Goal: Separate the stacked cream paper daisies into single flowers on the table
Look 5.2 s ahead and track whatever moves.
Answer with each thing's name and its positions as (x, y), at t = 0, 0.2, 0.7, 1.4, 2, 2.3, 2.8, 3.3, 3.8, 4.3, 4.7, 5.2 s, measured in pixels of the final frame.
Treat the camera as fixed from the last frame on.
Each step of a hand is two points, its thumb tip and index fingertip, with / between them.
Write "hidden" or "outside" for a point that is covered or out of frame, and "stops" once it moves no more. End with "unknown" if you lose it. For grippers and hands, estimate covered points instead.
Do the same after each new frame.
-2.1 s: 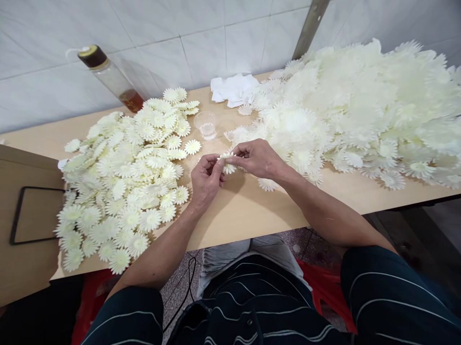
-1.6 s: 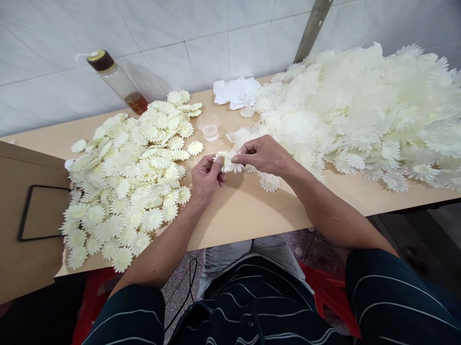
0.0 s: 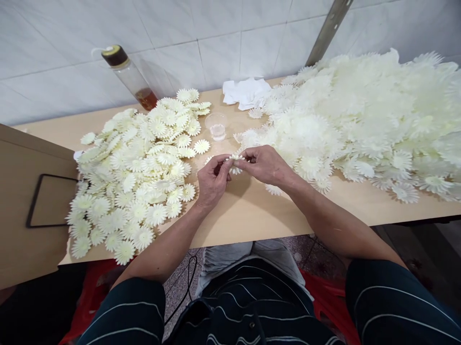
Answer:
stack of cream paper daisies: (236, 164) (235, 164) (223, 157) (231, 160) (235, 161) (234, 159) (232, 157) (233, 161) (225, 159) (234, 162) (235, 161) (225, 159)
single cream paper daisy: hidden hidden (243, 156) (252, 141) hidden hidden hidden hidden hidden hidden hidden hidden
left hand: (235, 158)/(231, 159) (236, 157)/(232, 158) (223, 148)/(218, 154) (231, 154)/(222, 156) (234, 158)/(226, 159) (234, 157)/(226, 158) (232, 157)/(223, 157) (232, 155)/(228, 159) (225, 150)/(221, 159) (234, 157)/(228, 158) (234, 157)/(229, 158) (225, 150)/(221, 156)
right hand: (225, 160)/(241, 169) (223, 161)/(245, 169) (235, 152)/(253, 161) (257, 135)/(267, 147) (225, 159)/(238, 169) (226, 163)/(240, 169) (230, 158)/(245, 166) (220, 162)/(248, 169) (238, 147)/(258, 160) (228, 156)/(241, 161) (222, 158)/(241, 168) (225, 162)/(252, 169)

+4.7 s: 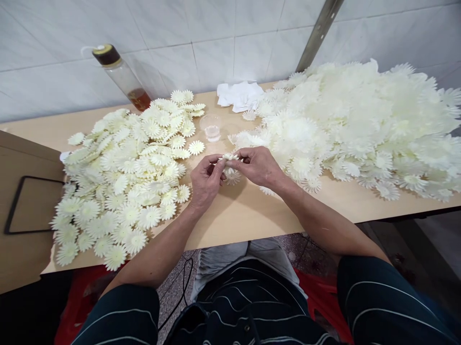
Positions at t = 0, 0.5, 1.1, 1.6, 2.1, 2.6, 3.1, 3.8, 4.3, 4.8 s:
stack of cream paper daisies: (230, 162) (220, 160) (224, 160) (227, 162) (229, 161) (228, 162) (217, 157) (226, 161) stops
single cream paper daisy: hidden (236, 164) (245, 143) hidden hidden hidden hidden hidden hidden hidden
left hand: (228, 158)/(224, 159) (219, 151)/(216, 157) (228, 156)/(219, 159) (227, 157)/(222, 159) (227, 157)/(223, 158) (226, 154)/(220, 159) (218, 150)/(210, 154) (226, 155)/(216, 157) (229, 157)/(221, 159) (230, 156)/(226, 163)
right hand: (217, 159)/(235, 169) (220, 163)/(247, 169) (252, 141)/(250, 143) (237, 141)/(240, 147) (217, 158)/(234, 169) (214, 162)/(248, 169) (231, 152)/(251, 161) (236, 145)/(237, 146) (218, 160)/(239, 169) (217, 161)/(247, 168)

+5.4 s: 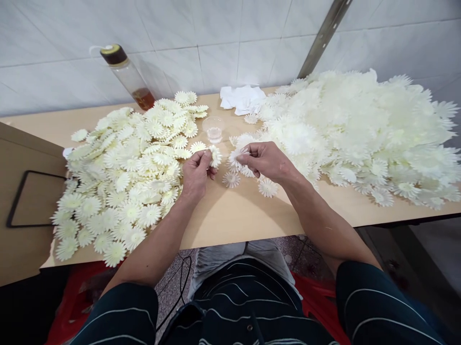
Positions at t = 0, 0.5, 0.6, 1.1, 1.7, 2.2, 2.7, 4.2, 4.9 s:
stack of cream paper daisies: (214, 156) (223, 159) (226, 160) (229, 163) (231, 161) (230, 156) (224, 159) (227, 168) (230, 171)
single cream paper daisy: (237, 160) (250, 144) hidden hidden hidden hidden hidden hidden hidden
left hand: (216, 148)/(211, 157) (223, 153)/(218, 161) (226, 154)/(220, 160) (229, 159)/(223, 161) (230, 159)/(225, 162) (229, 157)/(223, 164) (227, 154)/(217, 168) (226, 151)/(224, 160) (235, 162)/(228, 166)
right hand: (232, 157)/(247, 165) (253, 137)/(259, 144) (258, 132)/(262, 131) (222, 165)/(230, 167) (219, 158)/(245, 169) (221, 159)/(247, 169) (219, 162)/(238, 173) (224, 161)/(248, 167) (226, 162)/(251, 168)

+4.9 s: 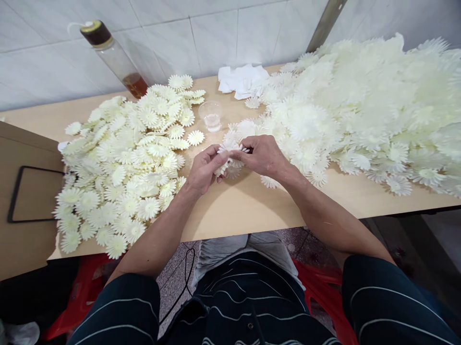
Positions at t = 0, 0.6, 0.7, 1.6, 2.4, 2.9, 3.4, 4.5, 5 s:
stack of cream paper daisies: (229, 161) (229, 159) (225, 154) (219, 159) (217, 168) (216, 168) (222, 165) (219, 167) (216, 169)
single cream paper daisy: hidden hidden hidden (236, 138) (238, 143) (236, 145) (235, 150) (233, 154) (238, 143)
left hand: (232, 150)/(226, 155) (233, 150)/(220, 158) (229, 147)/(217, 157) (225, 139)/(213, 160) (234, 154)/(229, 149) (234, 154)/(226, 157) (233, 150)/(225, 159) (229, 147)/(221, 160) (225, 142)/(222, 153)
right hand: (225, 151)/(252, 157) (221, 157)/(254, 159) (223, 158)/(253, 160) (238, 129)/(257, 151) (223, 153)/(257, 149) (223, 154)/(248, 155) (223, 153)/(254, 157) (222, 157)/(254, 160) (239, 139)/(243, 139)

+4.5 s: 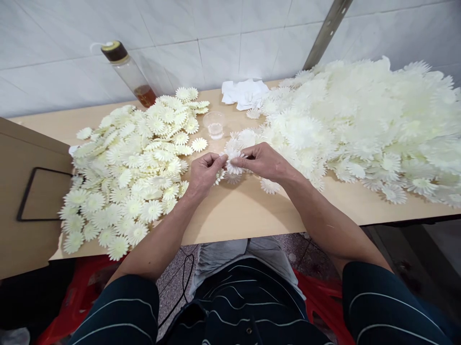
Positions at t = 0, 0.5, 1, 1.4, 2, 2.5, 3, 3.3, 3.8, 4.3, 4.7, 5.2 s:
stack of cream paper daisies: (221, 172) (218, 174) (218, 165) (218, 158) (219, 158) (215, 155) (229, 158) (251, 137) (282, 113) (302, 104) (332, 94) (327, 95)
single cream paper daisy: (235, 160) (239, 150) hidden hidden hidden hidden hidden hidden hidden hidden hidden hidden
left hand: (231, 154)/(223, 166) (228, 149)/(225, 160) (220, 162)/(219, 150) (220, 160)/(215, 146) (216, 158)/(217, 152) (214, 147)/(213, 151) (224, 150)/(221, 153) (221, 146)/(220, 153) stops
right hand: (224, 162)/(254, 166) (241, 147)/(244, 147) (292, 111)/(289, 104) (215, 134)/(213, 128) (211, 135)/(214, 136) (217, 120)/(214, 124) (223, 153)/(241, 159) (243, 130)/(265, 146) (270, 110)/(286, 125) (295, 99)/(309, 117) (325, 91)/(331, 105) (320, 89)/(330, 110)

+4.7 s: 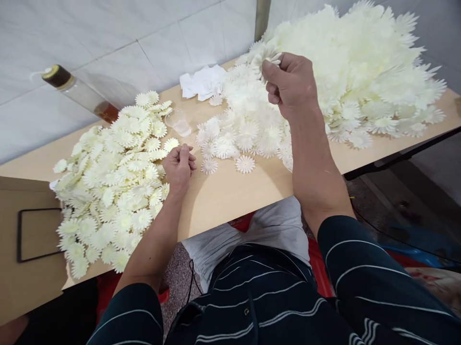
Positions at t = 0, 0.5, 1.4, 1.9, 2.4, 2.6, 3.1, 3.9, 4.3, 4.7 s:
stack of cream paper daisies: (268, 63) (264, 66) (251, 80) (229, 103) (227, 110) (223, 108) (218, 107) (221, 88) (215, 91) (211, 87)
single cream paper daisy: hidden hidden hidden hidden hidden hidden hidden hidden (224, 101) (233, 85)
left hand: (188, 141)/(191, 151) (188, 141)/(190, 151) (209, 142)/(208, 151) (231, 91)/(224, 103) (227, 94)/(218, 115) (220, 96)/(214, 115) (216, 91)/(213, 111) (213, 67)/(218, 95) (212, 72)/(204, 97) (206, 66)/(198, 95)
right hand: (259, 62)/(273, 74) (255, 62)/(273, 79) (240, 81)/(254, 89) (226, 102)/(236, 104) (215, 101)/(242, 113) (211, 108)/(235, 119) (203, 103)/(236, 113) (212, 74)/(238, 105) (207, 102)/(228, 115) (220, 79)/(238, 91)

